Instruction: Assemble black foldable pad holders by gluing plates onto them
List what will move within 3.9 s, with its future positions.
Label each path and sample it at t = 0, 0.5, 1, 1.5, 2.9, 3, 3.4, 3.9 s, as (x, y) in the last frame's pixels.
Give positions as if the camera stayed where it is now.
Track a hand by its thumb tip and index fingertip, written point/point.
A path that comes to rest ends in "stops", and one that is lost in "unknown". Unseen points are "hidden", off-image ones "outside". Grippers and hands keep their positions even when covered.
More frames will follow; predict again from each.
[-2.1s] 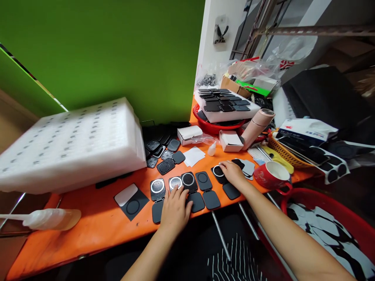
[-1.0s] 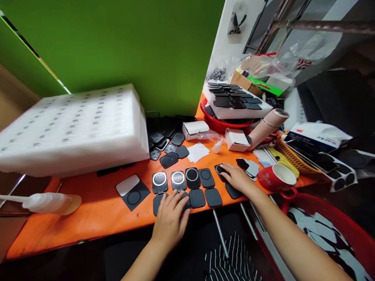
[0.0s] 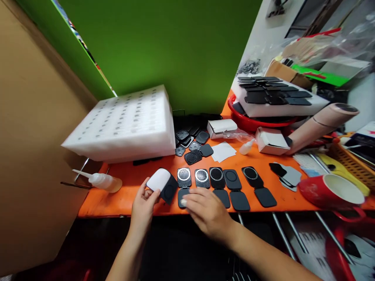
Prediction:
white pad backing sheet: (161, 183) (178, 204) (158, 191) stops
black adhesive plate with ring: (169, 190) (178, 217) (263, 163) (219, 176) stops
left hand: (161, 189)/(150, 179) (176, 213)/(173, 212) (152, 188)/(144, 178) (228, 213)/(227, 198) (225, 210)/(227, 197) stops
right hand: (189, 210)/(181, 204) (182, 221)/(180, 222) (264, 180)/(283, 179) (224, 176)/(224, 168) (221, 177)/(219, 169) stops

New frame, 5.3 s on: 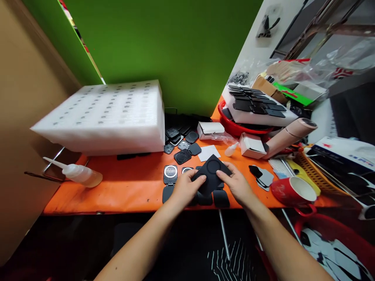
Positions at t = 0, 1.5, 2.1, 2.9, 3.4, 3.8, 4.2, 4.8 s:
white pad backing sheet: (211, 175) (201, 201) (201, 201) (201, 201) (201, 201) (201, 201) (201, 201) (190, 205)
black adhesive plate with ring: (214, 166) (201, 178) (189, 176) stops
black adhesive plate with ring: (203, 183) hidden hidden hidden hidden hidden hidden (189, 207)
left hand: (205, 177)/(204, 175) (185, 217)/(190, 218) (197, 207)/(200, 208) (196, 207)/(201, 206) (196, 207)/(202, 204) (196, 207)/(201, 207) (195, 207)/(200, 207) (186, 191)/(188, 199)
right hand: (218, 170)/(216, 162) (203, 180)/(205, 185) (190, 178)/(193, 180) (190, 178)/(194, 181) (190, 178)/(194, 182) (190, 178)/(193, 181) (187, 175)/(194, 171) (193, 201)/(189, 196)

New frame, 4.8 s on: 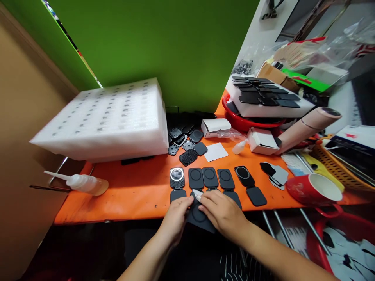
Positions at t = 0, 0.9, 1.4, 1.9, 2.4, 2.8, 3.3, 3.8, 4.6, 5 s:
white pad backing sheet: (200, 211) (192, 208) (192, 208) (192, 208) (192, 208) (192, 208) (192, 208) (193, 209) (138, 195) (138, 195)
black adhesive plate with ring: (200, 215) (178, 176) (175, 176) (175, 177) (176, 177) (175, 177) (175, 177) (178, 175) stops
left hand: (194, 196)/(198, 204) (187, 207)/(188, 213) (186, 205)/(186, 211) (186, 205)/(187, 212) (185, 205)/(186, 212) (185, 205)/(186, 212) (185, 205)/(186, 212) (186, 205)/(186, 212) (140, 194)/(126, 184) (184, 203)/(184, 190)
right hand: (203, 207)/(198, 202) (182, 178)/(185, 169) (180, 177)/(181, 170) (180, 177)/(182, 170) (180, 177)/(180, 171) (180, 177)/(178, 170) (179, 178)/(177, 172) (185, 160)/(183, 162) (206, 226)/(199, 220) (244, 196)/(240, 188)

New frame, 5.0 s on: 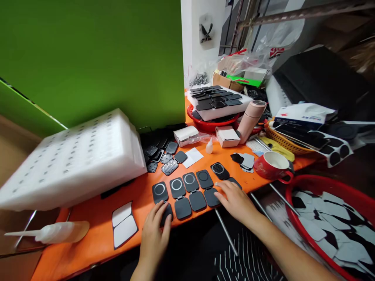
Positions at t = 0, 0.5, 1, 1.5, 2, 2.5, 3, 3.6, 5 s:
black foldable pad holder: (226, 178) (225, 178) (167, 209) (157, 220) (157, 220) (162, 221) (156, 224) (175, 192) (181, 217)
white backing sheet with black pad: (192, 158) (192, 158) (192, 158) (193, 154) (189, 202) (182, 212) (182, 209) (180, 156) (180, 156)
black adhesive plate with ring: hidden hidden hidden hidden (189, 195) (190, 194) (191, 192) (206, 176) (175, 199)
left hand: (167, 216)/(166, 203) (174, 215)/(175, 204) (172, 204)/(175, 196) (165, 219)/(166, 204) (164, 217)/(169, 205) (170, 228)/(177, 219) (164, 225)/(171, 219) (181, 191)/(184, 186) (187, 231)/(188, 209)
right hand: (218, 190)/(216, 183) (228, 179)/(228, 175) (181, 182)/(182, 183) (190, 160)/(192, 160) (185, 190)/(181, 187) (176, 212)/(177, 224) (195, 184)/(197, 188) (212, 177)/(212, 170) (180, 197)/(183, 197)

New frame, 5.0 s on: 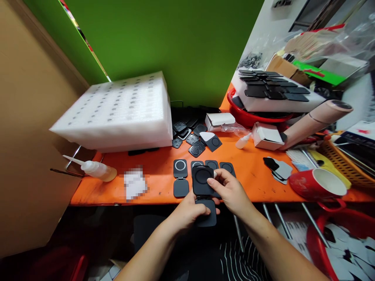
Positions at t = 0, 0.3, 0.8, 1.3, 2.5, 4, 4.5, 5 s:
black foldable pad holder: (204, 198) (204, 199) (204, 198) (205, 196) (249, 182) (243, 180) stops
black adhesive plate with ring: (203, 180) (203, 180) (202, 180) (202, 178) (246, 171) (240, 169) stops
left hand: (209, 213)/(212, 194) (210, 213)/(212, 195) (214, 199)/(212, 191) (208, 188)/(210, 183) (167, 169)/(165, 164) (172, 176)/(174, 172) (167, 175)/(167, 170) (168, 175)/(168, 171)
right hand: (209, 180)/(210, 180) (208, 180)/(209, 180) (208, 179)/(210, 182) (206, 179)/(210, 181) (248, 167)/(247, 176) (251, 171)/(251, 168) (252, 171)/(253, 167) (307, 251)/(303, 246)

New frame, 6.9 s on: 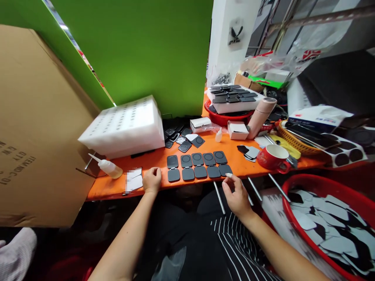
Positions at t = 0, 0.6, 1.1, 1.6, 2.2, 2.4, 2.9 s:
small white foam block: hidden hidden hidden (177, 195) (198, 196) (196, 196) (188, 210)
left hand: (159, 170)/(160, 171) (159, 170)/(161, 171) (160, 170)/(162, 170) (160, 169)/(162, 169) (163, 172)/(165, 171) (163, 194)/(173, 185) (177, 211)/(184, 198)

